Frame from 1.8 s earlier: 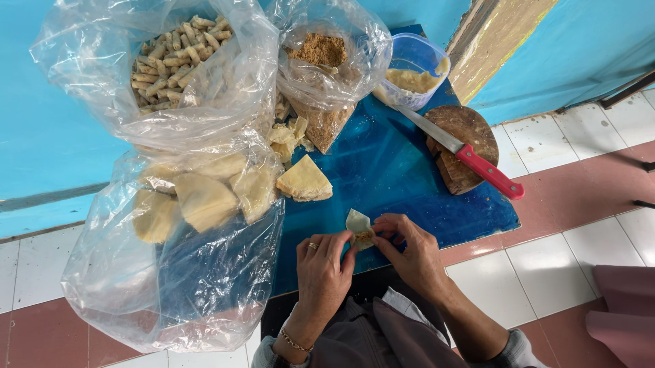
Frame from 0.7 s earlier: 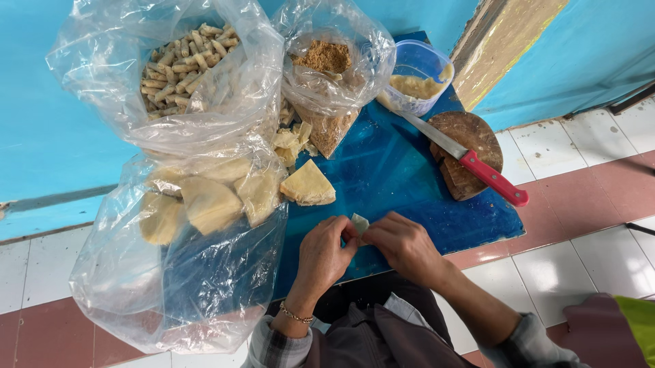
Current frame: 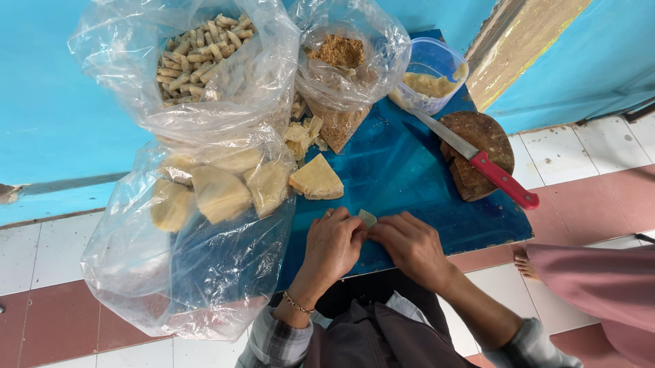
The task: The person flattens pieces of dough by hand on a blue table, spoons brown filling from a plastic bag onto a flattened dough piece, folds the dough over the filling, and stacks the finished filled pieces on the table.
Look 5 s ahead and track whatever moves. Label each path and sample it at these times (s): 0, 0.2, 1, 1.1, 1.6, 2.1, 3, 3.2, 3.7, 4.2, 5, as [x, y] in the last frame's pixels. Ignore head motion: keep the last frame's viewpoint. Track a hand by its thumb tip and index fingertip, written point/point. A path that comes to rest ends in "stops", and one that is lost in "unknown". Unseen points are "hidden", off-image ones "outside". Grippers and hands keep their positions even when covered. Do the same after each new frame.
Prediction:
thin triangular dough wrapper: [366, 220] [367, 220] [367, 215] [367, 214] [363, 213] [359, 204] hidden hidden hidden hidden hidden
thin triangular dough wrapper: hidden hidden hidden hidden hidden hidden hidden [303, 173] [308, 170] [318, 161] [379, 223]
left hand: [364, 233]/[360, 233] [365, 233]/[360, 229] [363, 234]/[363, 222] [362, 227]/[361, 221] [360, 222]/[358, 213] [356, 209]/[350, 204] [303, 204]/[306, 199] [300, 205]/[297, 194] [323, 207]/[310, 178] [324, 208]/[310, 184] [361, 225]/[353, 198]
right hand: [375, 238]/[374, 232] [372, 237]/[374, 228] [372, 227]/[371, 217] [377, 232]/[369, 217] [381, 226]/[369, 203] [362, 227]/[363, 190] [291, 172]/[293, 161] [313, 189]/[313, 177] [318, 175]/[317, 167] [323, 153]/[322, 154] [390, 209]/[377, 203]

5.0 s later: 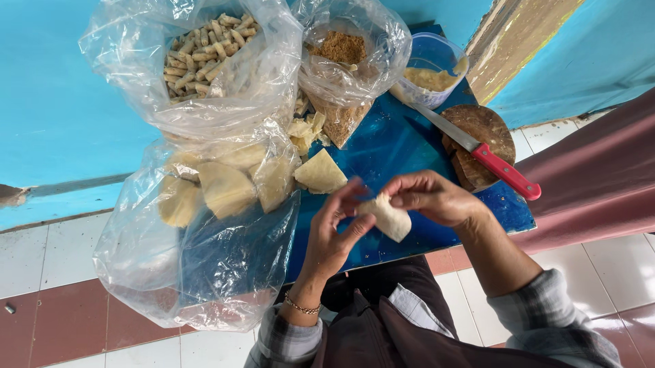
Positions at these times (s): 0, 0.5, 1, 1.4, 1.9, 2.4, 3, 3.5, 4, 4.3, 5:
small cream plastic spoon: hidden hidden hidden hidden hidden hidden [350, 65] [350, 65] [350, 65] [350, 65] [342, 48]
left hand: [368, 217]/[359, 191] [355, 230]/[363, 220] [357, 241]/[362, 226] [355, 238]/[359, 224] [355, 239]/[360, 223] [356, 239]/[360, 225] [355, 239]/[359, 225] [355, 239]/[360, 226] [355, 239]/[359, 224] [354, 237]/[358, 222] [355, 238]/[359, 219]
right hand: [396, 202]/[384, 196] [403, 239]/[387, 226] [431, 120]/[434, 85] [427, 101]/[425, 86] [417, 166]/[393, 161] [399, 222]/[371, 199] [411, 212]/[378, 198] [428, 216]/[396, 207] [410, 206]/[389, 203] [409, 228]/[385, 215] [347, 48]/[349, 51]

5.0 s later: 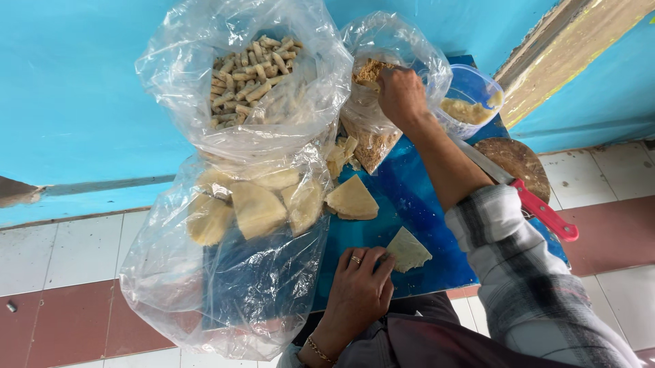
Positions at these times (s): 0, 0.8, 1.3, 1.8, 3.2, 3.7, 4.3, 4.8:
small cream plastic spoon: [378, 80] [396, 87] [427, 207] [428, 255] [434, 135] [397, 83] [414, 106] [430, 243]
left hand: [387, 278]/[392, 258] [388, 280]/[391, 262] [387, 270]/[391, 257] [409, 271]/[399, 230] [389, 268]/[383, 260] [385, 264]/[382, 259] [386, 264]/[382, 260] [397, 269]/[387, 249]
right hand: [382, 79]/[384, 81] [416, 88]/[408, 85] [458, 208]/[449, 204] [462, 266]/[452, 257] [470, 149]/[466, 142] [410, 82]/[408, 77] [444, 112]/[435, 111] [464, 251]/[456, 243]

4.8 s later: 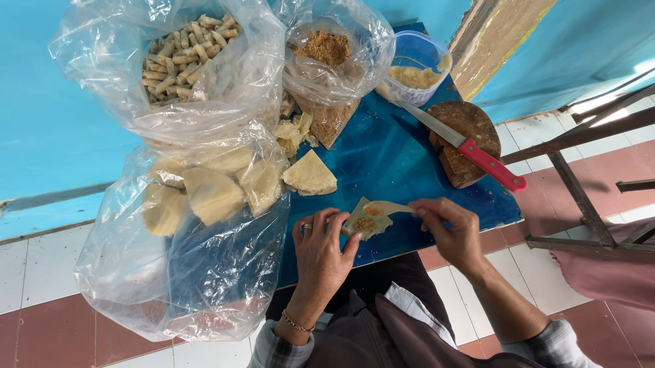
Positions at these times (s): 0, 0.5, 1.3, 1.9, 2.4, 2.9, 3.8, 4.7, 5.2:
thin triangular dough wrapper: [366, 220] [368, 220] [367, 217] [367, 217] [368, 217] [364, 215] [363, 202] stops
small cream plastic spoon: [389, 208] [382, 213] [397, 188] [340, 54] stops
left hand: [358, 235]/[346, 217] [364, 233]/[352, 208] [351, 233]/[341, 222] [350, 226]/[342, 225] [360, 228]/[355, 218] [357, 236]/[358, 227] [360, 213]/[354, 204] [365, 216]/[362, 210] [363, 210]/[360, 201]
right hand: [421, 211]/[413, 205] [413, 223]/[406, 218] [434, 192]/[424, 188] [360, 104]/[363, 94] [385, 225]/[390, 218] [372, 234]/[374, 214] [373, 224]/[368, 212] [370, 212]/[372, 204] [369, 210]/[370, 201]

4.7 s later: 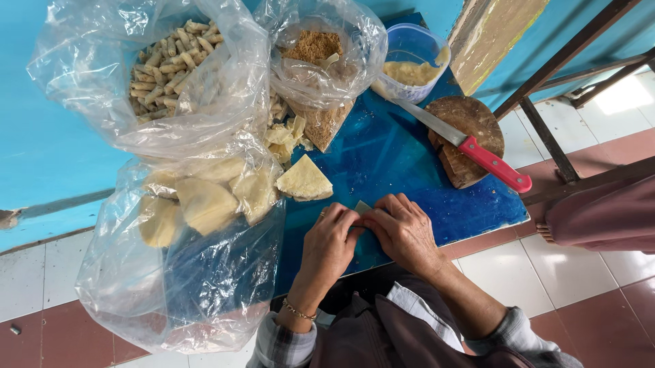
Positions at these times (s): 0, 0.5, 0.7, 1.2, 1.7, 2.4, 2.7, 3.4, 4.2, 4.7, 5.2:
thin triangular dough wrapper: [362, 211] [361, 209] [362, 209] [362, 207] [355, 186] hidden hidden hidden hidden hidden hidden
thin triangular dough wrapper: hidden hidden hidden hidden hidden hidden [295, 174] [295, 174] [356, 216] [364, 217] [364, 217]
left hand: [361, 227]/[358, 221] [359, 220]/[355, 212] [355, 219]/[358, 211] [355, 213]/[356, 206] [341, 211]/[345, 196] [295, 204]/[289, 196] [296, 206]/[289, 195] [318, 208]/[305, 183] [330, 221]/[333, 208] [345, 242]/[347, 225] [344, 240]/[346, 224]
right hand: [365, 223]/[367, 215] [364, 221]/[365, 212] [366, 220]/[365, 209] [378, 221]/[365, 202] [357, 191]/[352, 174] [291, 193]/[294, 176] [303, 182]/[305, 175] [303, 170]/[303, 166] [375, 237]/[356, 223] [420, 99]/[416, 63] [429, 89]/[418, 78]

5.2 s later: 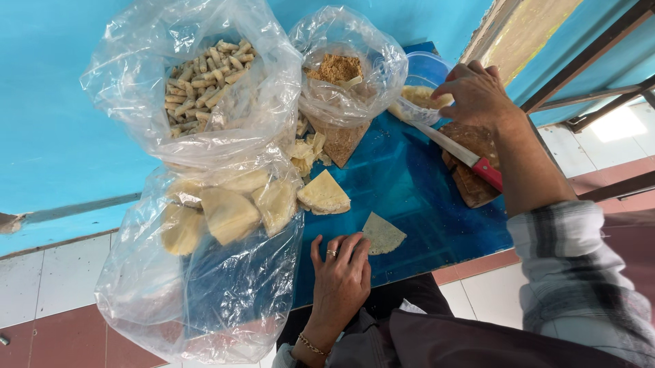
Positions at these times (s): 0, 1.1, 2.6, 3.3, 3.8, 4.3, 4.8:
small cream plastic spoon: [353, 82] [353, 82] [353, 82] [353, 74] [353, 79] [374, 85] [349, 84]
right hand: [444, 114]/[434, 103] [441, 126]/[426, 115] [364, 92]/[372, 73] [370, 69]/[367, 70] [380, 73]/[375, 75] [405, 78]/[398, 82] [357, 73]/[352, 71]

